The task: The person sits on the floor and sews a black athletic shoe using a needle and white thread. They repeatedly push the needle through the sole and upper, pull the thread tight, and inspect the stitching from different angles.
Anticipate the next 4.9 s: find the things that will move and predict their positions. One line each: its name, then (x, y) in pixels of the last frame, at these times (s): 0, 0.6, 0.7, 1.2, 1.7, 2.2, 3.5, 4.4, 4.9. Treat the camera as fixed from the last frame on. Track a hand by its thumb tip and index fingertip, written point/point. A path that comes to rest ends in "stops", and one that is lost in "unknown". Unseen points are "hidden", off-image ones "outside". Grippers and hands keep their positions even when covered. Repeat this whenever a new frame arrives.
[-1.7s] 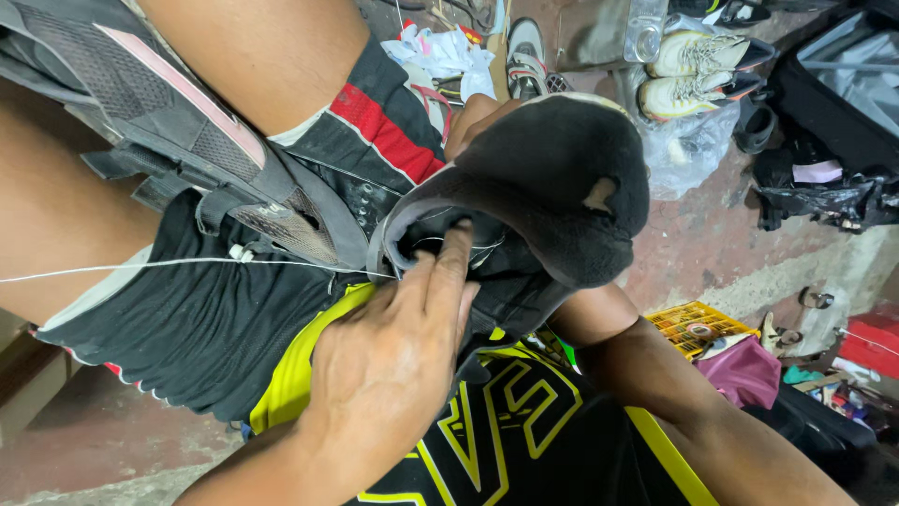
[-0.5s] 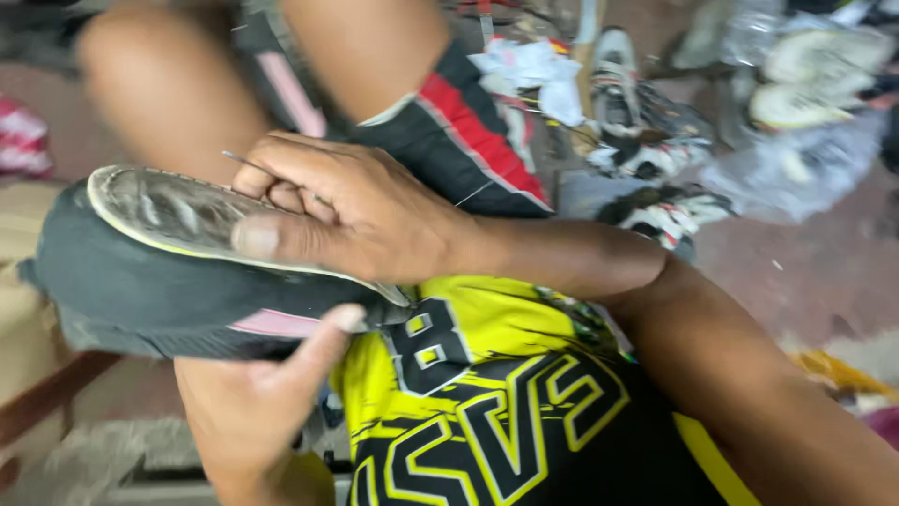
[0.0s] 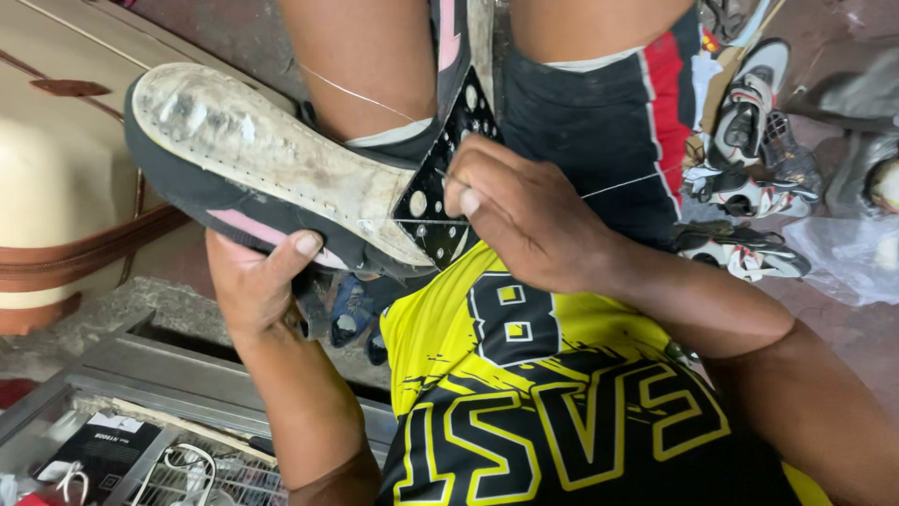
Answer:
black athletic shoe with pink stripe: (281, 176) (296, 199) (295, 198) (302, 205) (294, 210) (310, 227) (290, 251) (299, 244) (295, 241)
black athletic shoe with pink stripe: (461, 56) (461, 56) (461, 56) (461, 56) (461, 56) (461, 56) (471, 35) (449, 80) (422, 93)
sewing awl with wooden handle: (457, 222) (421, 231) (415, 233) (400, 246) (462, 178) (441, 191) (563, 54) (571, 82) (551, 87)
white thread: (597, 193) (584, 201) (582, 206) (579, 207) (454, 219) (632, 211) (505, 248) (525, 246) (510, 262)
left hand: (311, 238)/(270, 166) (329, 258)/(287, 177) (334, 262)/(293, 179) (340, 272)/(304, 194) (331, 278)/(301, 206) (333, 292)/(314, 228) (290, 301)/(284, 234) (287, 292)/(273, 210) (284, 293)/(269, 207)
right hand: (466, 195)/(456, 201) (423, 255)/(414, 219) (423, 254)/(403, 219) (428, 245)/(394, 228) (490, 180)/(449, 164) (413, 225)/(397, 188) (526, 55)/(527, 53) (509, 95)/(504, 79) (492, 112)/(505, 96)

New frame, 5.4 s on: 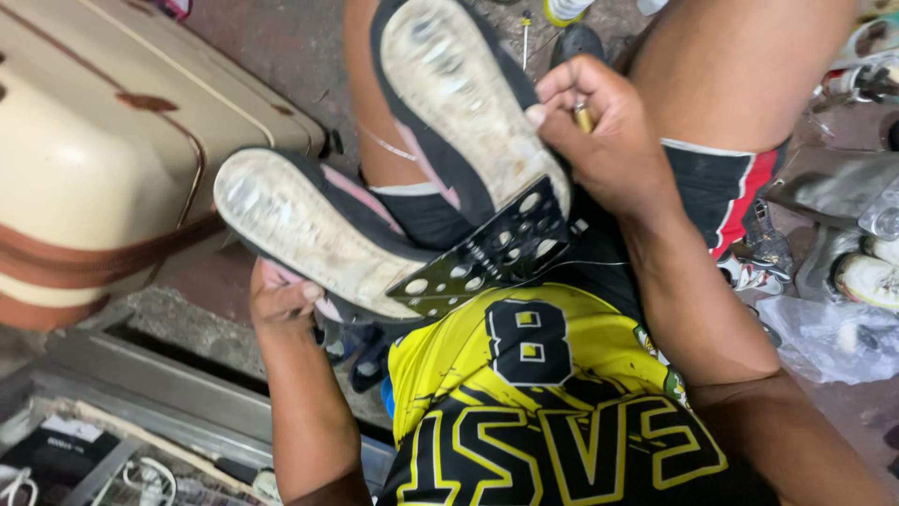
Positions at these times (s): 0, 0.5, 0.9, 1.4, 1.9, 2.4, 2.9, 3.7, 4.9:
black athletic shoe with pink stripe: (330, 242) (328, 226) (327, 232) (327, 231) (331, 230) (326, 238) (320, 241) (503, 203) (817, 249)
black athletic shoe with pink stripe: (464, 112) (496, 119) (519, 42) stops
sewing awl with wooden handle: (580, 112) (580, 95) (523, 176) (455, 275) (433, 282) (409, 290) (413, 295) hidden outside
white thread: (562, 264) (525, 269) (522, 267) (438, 287) (586, 276) (582, 277) (589, 276) hidden (558, 174)
left hand: (309, 290)/(304, 213) (328, 290)/(313, 207) (328, 289)/(313, 210) (323, 282)/(306, 203) (327, 276)/(308, 203) (299, 297)/(307, 218) (270, 308)/(298, 226) (495, 244)/(501, 210) (744, 274)/(772, 168)
right hand: (531, 115)/(539, 100) (547, 94)/(550, 87) (579, 81)/(549, 81) (470, 273)/(444, 260) (446, 285)/(413, 276) (441, 296)/(399, 282) (451, 301)/(412, 287) (622, 231)/(565, 158) outside

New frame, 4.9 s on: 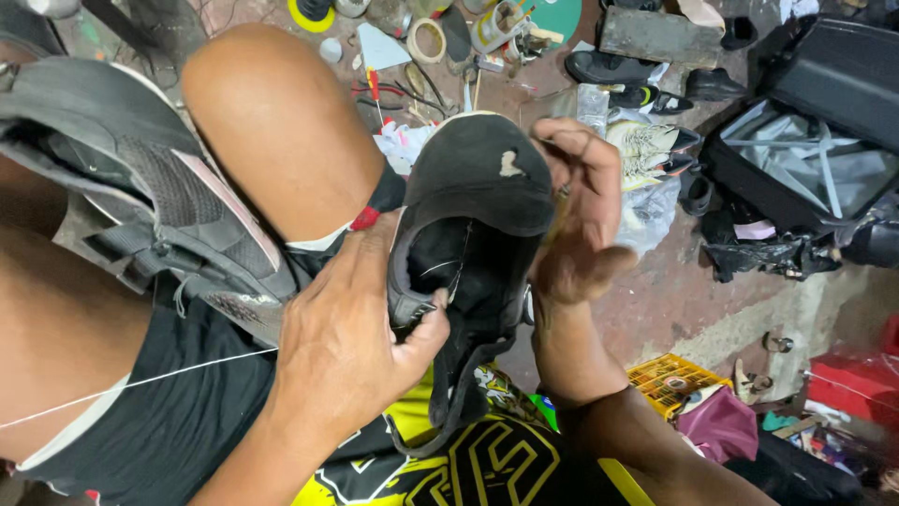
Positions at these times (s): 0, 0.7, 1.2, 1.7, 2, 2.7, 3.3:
black athletic shoe with pink stripe: (464, 253) (450, 225) (452, 237) (451, 241) (465, 253) (458, 267) (425, 303)
sewing awl with wooden handle: (559, 204) (520, 100) (525, 148) (526, 136) (523, 167) (519, 215) (495, 236)
white thread: (183, 370) (176, 363) (179, 358) (192, 342) (184, 327) (215, 403) (135, 493)
left hand: (433, 303)/(387, 214) (428, 263)/(403, 190) (407, 293)/(375, 191) (398, 304)/(377, 198) (399, 322)/(387, 204) (466, 346)/(463, 306) (457, 330)/(433, 331)
right hand: (625, 244)/(563, 141) (512, 116)/(501, 79) (499, 173)/(507, 103) (488, 172)/(506, 109) (512, 204)/(527, 134) (488, 229)/(496, 181) (444, 256)/(451, 186)

